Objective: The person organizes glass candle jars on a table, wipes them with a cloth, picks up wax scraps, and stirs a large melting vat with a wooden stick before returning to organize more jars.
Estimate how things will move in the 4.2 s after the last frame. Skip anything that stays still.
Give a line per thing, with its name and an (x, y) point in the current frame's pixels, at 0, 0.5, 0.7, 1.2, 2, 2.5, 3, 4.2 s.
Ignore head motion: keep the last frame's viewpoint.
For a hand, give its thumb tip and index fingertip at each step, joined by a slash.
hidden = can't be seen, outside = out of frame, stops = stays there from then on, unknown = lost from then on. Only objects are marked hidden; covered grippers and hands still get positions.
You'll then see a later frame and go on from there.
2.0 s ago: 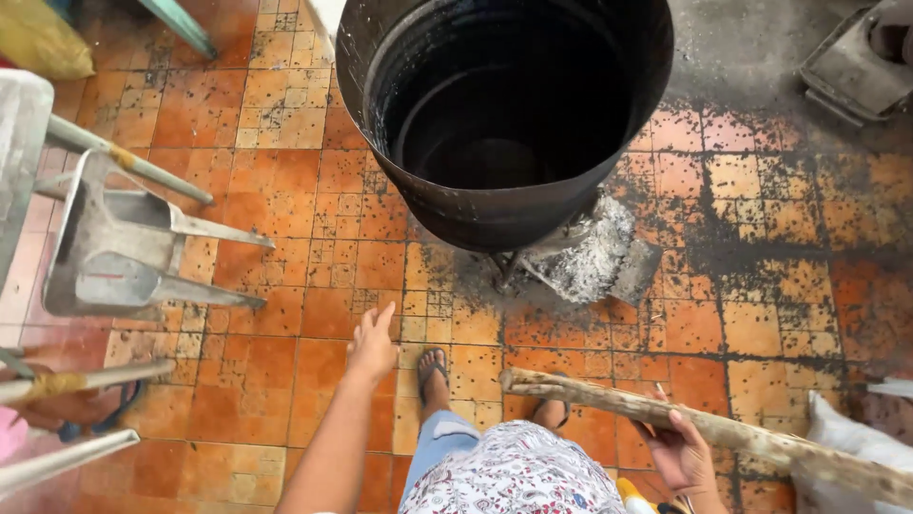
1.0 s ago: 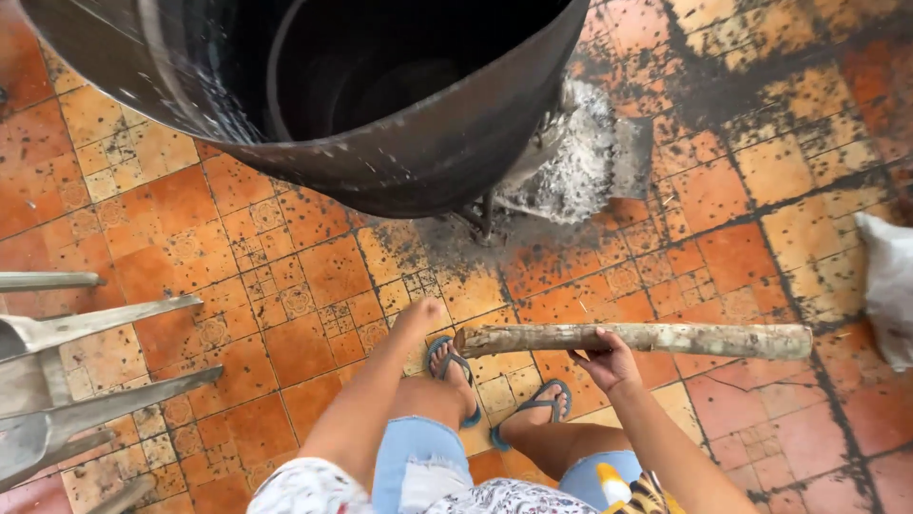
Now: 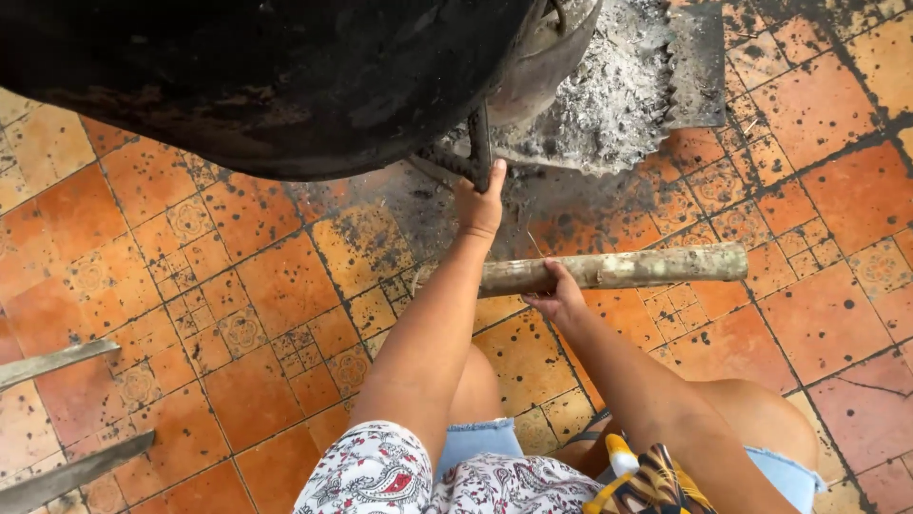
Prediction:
wooden log: (582, 271) (575, 273) (566, 270) (559, 267) (541, 245) (539, 236) (524, 224) (524, 224)
left hand: (502, 161)/(499, 190) (509, 163)/(506, 197) (510, 165)/(508, 197) (509, 168)/(513, 190) (504, 164)/(508, 180) (504, 160)/(510, 174) (503, 161)/(509, 180) (473, 287)/(431, 259)
right hand: (547, 258)/(551, 273) (538, 259)/(544, 279) (541, 265)/(544, 284) (529, 269)/(544, 281) (522, 258)/(543, 260) (521, 254)/(537, 256) (502, 252)/(527, 247) (638, 288)/(607, 299)

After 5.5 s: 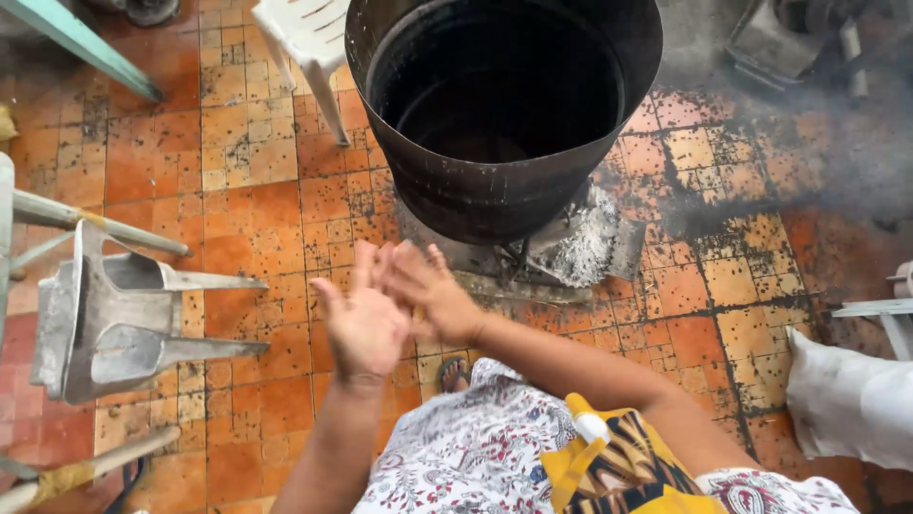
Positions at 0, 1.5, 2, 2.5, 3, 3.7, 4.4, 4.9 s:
left hand: (321, 282)/(362, 238) (268, 183)/(263, 178) (283, 188)/(285, 191) (291, 206)/(290, 204) (252, 290)/(237, 287) (245, 448)/(244, 450) (124, 165)/(103, 116) (98, 176)/(91, 174)
right hand: (404, 325)/(380, 276) (590, 70)/(611, 60) (578, 66)/(592, 62) (547, 99)/(569, 87) (540, 90)/(557, 71) (458, 80)/(478, 53) (88, 130)/(28, 134) outside

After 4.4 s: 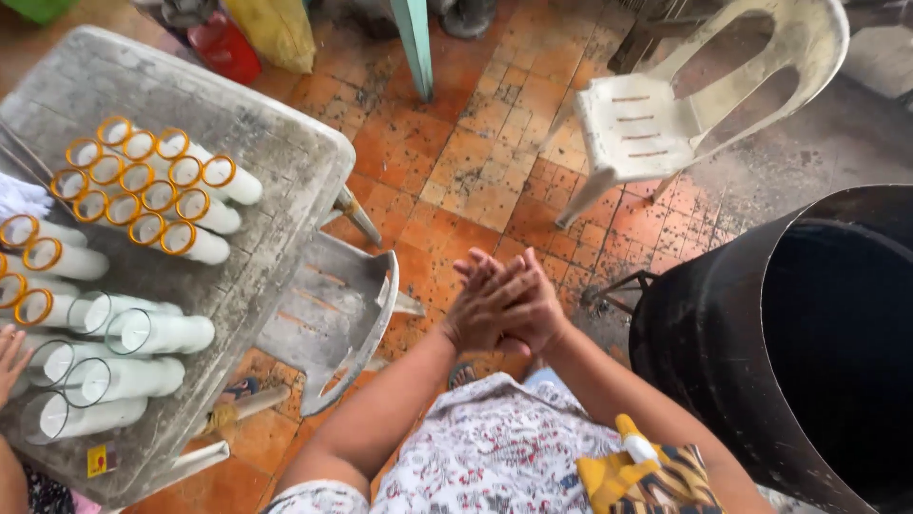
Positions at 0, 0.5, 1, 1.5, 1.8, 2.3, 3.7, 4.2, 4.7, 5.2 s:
white plastic chair: (678, 121) (678, 121) (678, 121) (678, 121) (693, 86) (633, 93) (569, 4) outside outside outside
left hand: (534, 338)/(545, 285) (423, 238)/(415, 230) (421, 223)/(411, 224) (458, 160)/(449, 158) (451, 209)/(439, 212) (475, 173)/(465, 175) (446, 154)/(441, 161) (447, 145)/(445, 152) (380, 102)/(382, 107) (368, 8)/(367, 19)
right hand: (499, 261)/(462, 252) (695, 151)/(672, 149) (696, 85)/(685, 92) (826, 79)/(852, 100) (814, 90)/(809, 97) (692, 126)/(689, 139) (652, 14)/(651, 16) outside outside outside

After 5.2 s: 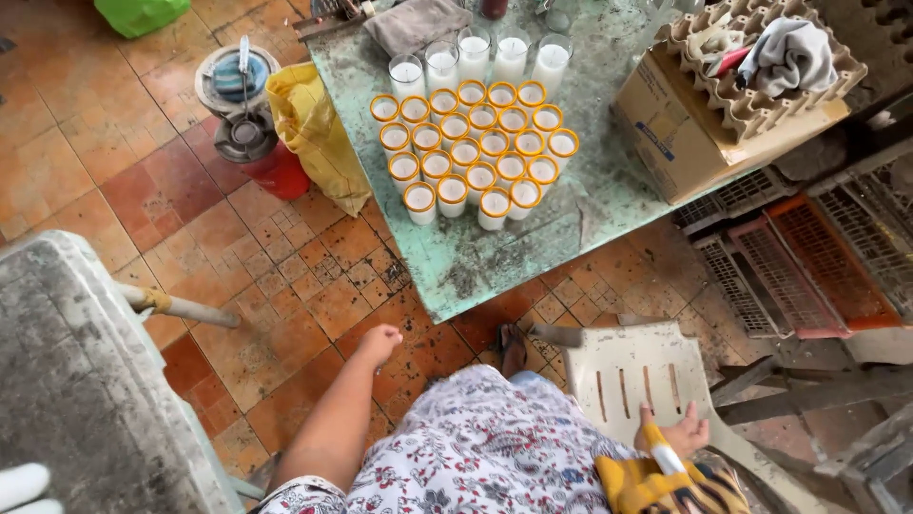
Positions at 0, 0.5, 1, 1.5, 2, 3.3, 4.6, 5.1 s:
clear-rimmed glass candle jar: (551, 64) (551, 64) (551, 64) (551, 64) (551, 64) (560, 51) (435, 234) (436, 228)
left hand: (401, 332)/(399, 329) (434, 330)/(424, 326) (424, 368)/(416, 366) (418, 353)/(411, 351) (460, 278)/(436, 274) (459, 272)/(438, 267) (454, 258)/(404, 231) (463, 236)/(407, 201)
right hand: (642, 402)/(696, 403) (624, 325)/(623, 328) (605, 359)/(604, 358) (597, 309)/(596, 285) (580, 127)/(603, 98) (547, 54)/(583, 1) (442, 256)/(418, 199) (484, 237)/(463, 190)

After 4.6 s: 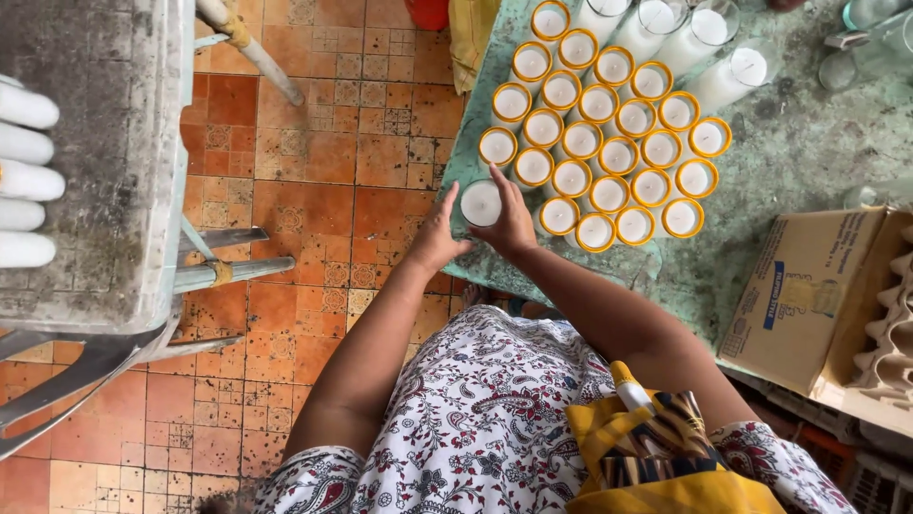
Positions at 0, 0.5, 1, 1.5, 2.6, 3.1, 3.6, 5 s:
clear-rimmed glass candle jar: (482, 204) (487, 202) (490, 201) (481, 206) (482, 206) (494, 206) stops
left hand: (475, 244)/(454, 179) (499, 233)/(479, 156) (502, 228)/(501, 168) (482, 232)/(459, 162) (453, 254)/(427, 206) (476, 245)/(454, 181) (520, 238)/(525, 164) (505, 227)/(515, 175)
right hand: (468, 231)/(493, 161) (516, 253)/(535, 198) (564, 283)/(576, 246) (477, 247)/(488, 171) (482, 230)/(484, 158) (493, 234)/(498, 162) (597, 260)/(629, 219) (682, 152)/(719, 116)

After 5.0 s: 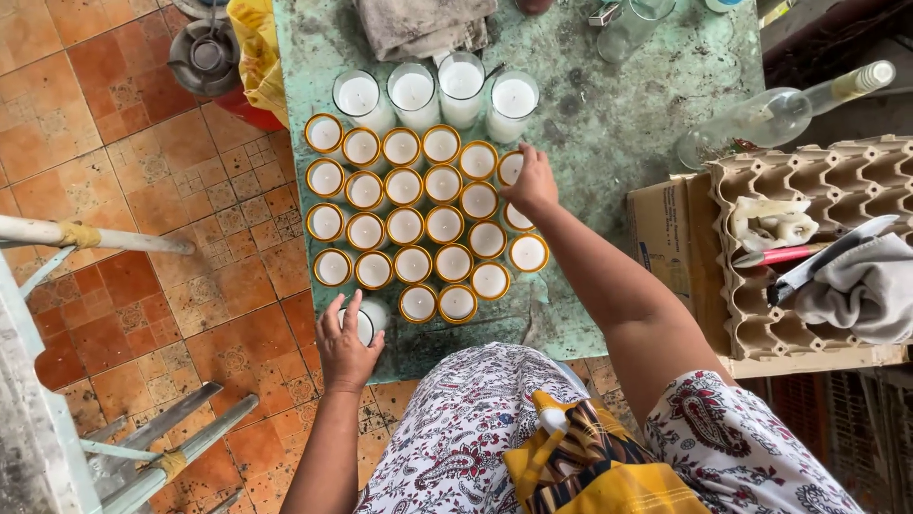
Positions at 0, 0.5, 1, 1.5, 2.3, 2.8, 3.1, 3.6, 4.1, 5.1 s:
orange-rimmed candle jar: (514, 170) (583, 165) (603, 157) stops
orange-rimmed candle jar: (528, 253) (528, 253) (528, 253) (528, 253) (605, 215) stops
orange-rimmed candle jar: (519, 216) (519, 216) (519, 216) (519, 216) (519, 216) (519, 216) (519, 216) (519, 216) (519, 216) (607, 261)
right hand: (505, 193)/(521, 147) (572, 183)/(598, 145) (587, 179)/(631, 130) (534, 286)/(567, 236) (572, 220)/(619, 206) (581, 214)/(629, 208) (569, 234)/(615, 237) (581, 177)/(597, 138) (578, 177)/(598, 120) (583, 265)/(626, 259)

